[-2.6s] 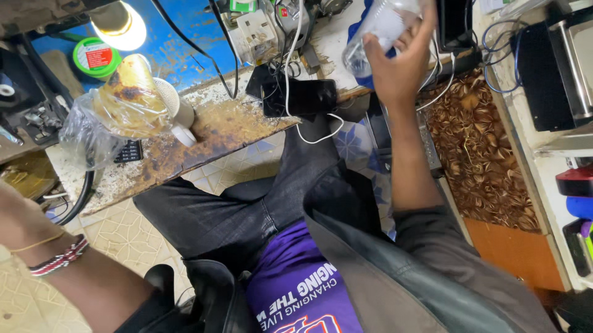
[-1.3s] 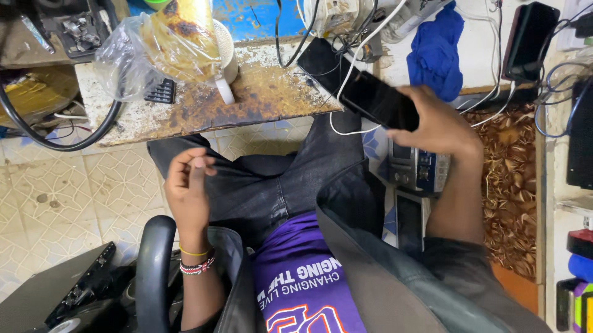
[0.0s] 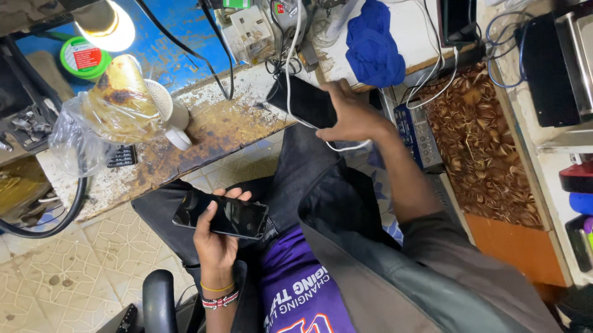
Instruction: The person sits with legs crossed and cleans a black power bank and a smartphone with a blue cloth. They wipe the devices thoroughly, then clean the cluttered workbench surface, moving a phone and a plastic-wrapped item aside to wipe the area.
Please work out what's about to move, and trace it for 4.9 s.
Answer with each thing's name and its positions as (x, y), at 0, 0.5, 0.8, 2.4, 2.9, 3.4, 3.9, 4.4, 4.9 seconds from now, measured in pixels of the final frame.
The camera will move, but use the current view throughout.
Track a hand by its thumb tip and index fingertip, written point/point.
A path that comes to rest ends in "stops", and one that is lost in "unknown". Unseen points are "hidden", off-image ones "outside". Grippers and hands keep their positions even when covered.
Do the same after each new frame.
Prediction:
black smartphone with cracked screen: (222, 215) (222, 212) (217, 214) (229, 193) (239, 138) (223, 128) stops
black smartphone with white charging cable: (302, 102) (359, 87) (371, 42) (356, 52) stops
black power adapter with cord: hidden hidden hidden hidden hidden hidden (298, 178) (272, 193) (268, 187)
blue cloth: (374, 48) (374, 48) (374, 48) (374, 48) (374, 48) (374, 48) (374, 48) (386, 18) (440, 127)
left hand: (215, 210)/(225, 196) (215, 207)/(226, 194) (211, 208)/(221, 196) (230, 183)/(238, 169) (239, 136)/(233, 125) (252, 142)/(188, 119) (251, 160)/(250, 142) (270, 194)/(279, 187) (256, 188)/(279, 181)
right hand: (318, 142)/(322, 93) (366, 120)/(373, 90) (366, 76)/(390, 52) unknown

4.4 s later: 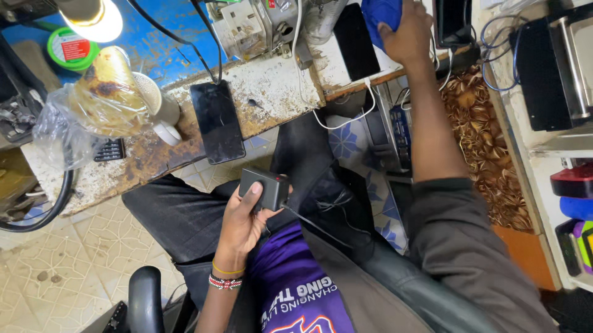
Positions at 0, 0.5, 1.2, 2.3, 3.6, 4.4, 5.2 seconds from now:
black power adapter with cord: (263, 189) (259, 183) hidden (243, 189) (248, 191) (246, 199) (221, 183)
blue cloth: (382, 17) (421, 129) (229, 187) (230, 180) (252, 175) (228, 181) (221, 218)
left hand: (261, 190)/(271, 183) (247, 183)/(270, 177) (249, 209)/(253, 189) (239, 192)/(244, 188) (262, 193)/(268, 189) (226, 180)/(254, 186) (207, 189)/(236, 157)
right hand: (376, 22)/outside (427, 94)/(463, 73) (265, 208)/(259, 189) (305, 208)/(270, 166) (262, 153)/(260, 140) (244, 193)/(246, 175) (246, 252)/(223, 229)

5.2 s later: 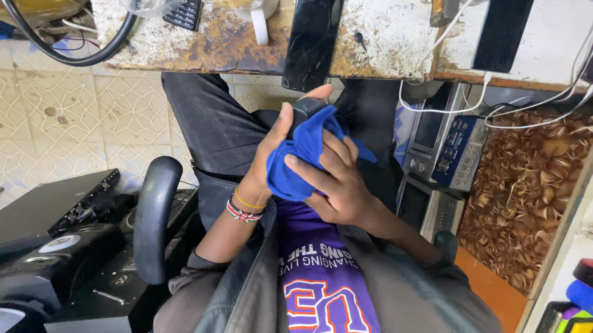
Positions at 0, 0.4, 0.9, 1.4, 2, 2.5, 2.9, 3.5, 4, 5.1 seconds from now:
black power adapter with cord: (308, 115) (297, 121) (284, 128) (305, 148) (328, 151) (303, 131) (294, 134) (302, 136) (278, 116) hidden
blue cloth: (304, 155) (313, 139) (308, 166) (354, 143) (366, 131) (392, 42) (378, 42) stops
left hand: (295, 115)/(334, 93) (294, 124)/(314, 120) (257, 108)/(313, 101) (300, 133)/(325, 133) (324, 152)/(337, 135) (286, 139)/(314, 125) (269, 123)/(320, 120) (274, 119)/(326, 126) (247, 118)/(298, 101) (327, 145)/(324, 168)
right hand: (300, 198)/(288, 164) (299, 166)/(312, 115) (324, 233)/(293, 182) (366, 180)/(348, 137) (372, 133)/(369, 132) (389, 61)/(407, 23) (372, 77)/(383, 47) (374, 129)/(339, 132) (331, 135)/(311, 150) (327, 156)/(325, 148)

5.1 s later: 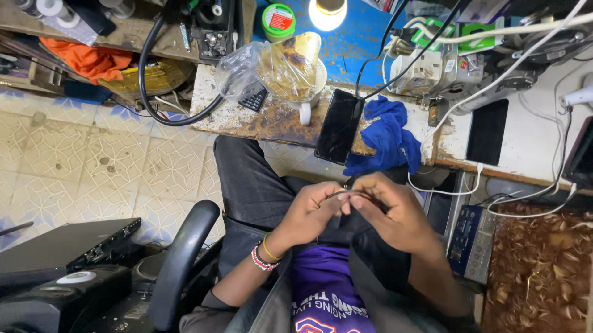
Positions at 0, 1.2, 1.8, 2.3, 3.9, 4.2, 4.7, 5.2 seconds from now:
black smartphone with cracked screen: (339, 127) (339, 127) (339, 127) (339, 127) (339, 127) (337, 121) (338, 124) (328, 172)
black power adapter with cord: hidden (364, 208) (428, 232) (472, 258) hidden hidden hidden hidden
blue cloth: (387, 137) (387, 137) (387, 137) (387, 137) (387, 137) (387, 137) (399, 147) (355, 144)
left hand: (349, 199)/(346, 217) (385, 220)/(375, 192) (474, 237)/(462, 235) (474, 263)/(480, 244) (326, 192)/(328, 184) (328, 154)/(332, 162) (334, 150)/(342, 161) (335, 184)/(340, 173)
right hand: (350, 204)/(348, 198) (371, 197)/(369, 188) (405, 255)/(404, 234) (449, 254)/(465, 226) outside (382, 170)/(391, 141) (415, 139)/(417, 132) (344, 155)/(352, 123)

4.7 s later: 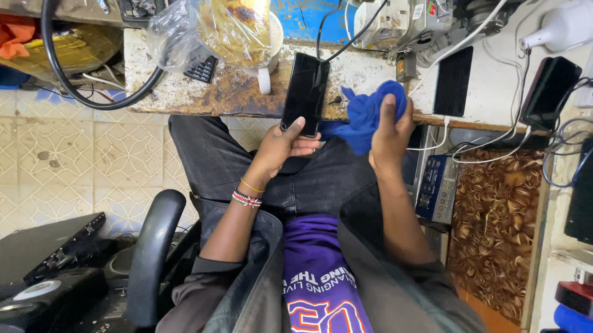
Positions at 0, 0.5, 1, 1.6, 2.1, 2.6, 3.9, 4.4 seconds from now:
black smartphone with cracked screen: (305, 94) (299, 148) (313, 123) (298, 132) (292, 132) (291, 131) (290, 137) (290, 147)
blue cloth: (371, 115) (326, 116) (291, 141) (290, 168) (286, 170) (286, 170) (343, 143) (305, 140)
left hand: (304, 124)/(313, 135) (309, 160)/(313, 148) (271, 167)/(284, 140) (282, 161)/(290, 158) (278, 166)/(285, 161) (278, 167)/(282, 161) (278, 154)/(292, 135) (271, 149)/(304, 150)
right hand: (388, 106)/(389, 98) (315, 132)/(321, 94) (294, 193)/(286, 162) (335, 130)/(332, 114) (344, 94)/(348, 95) (375, 78)/(375, 79) (338, 180)/(336, 157) (296, 177)/(303, 153)

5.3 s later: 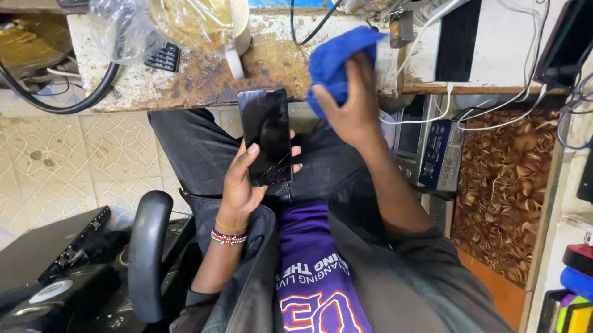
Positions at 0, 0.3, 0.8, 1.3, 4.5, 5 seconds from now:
black smartphone with cracked screen: (266, 137) (277, 140) (267, 139) (301, 119) hidden hidden
blue cloth: (339, 65) (322, 60) (323, 170) (324, 191) (337, 165) (335, 165)
left hand: (259, 153)/(271, 129) (269, 154)/(281, 134) (266, 153)/(269, 130) (297, 142)/(290, 110) outside unknown
right hand: (315, 96)/(343, 58) (299, 81)/(307, 44) (312, 167)/(298, 152) (321, 170)/(310, 166) (366, 148)/(342, 151) (361, 149)/(339, 152)

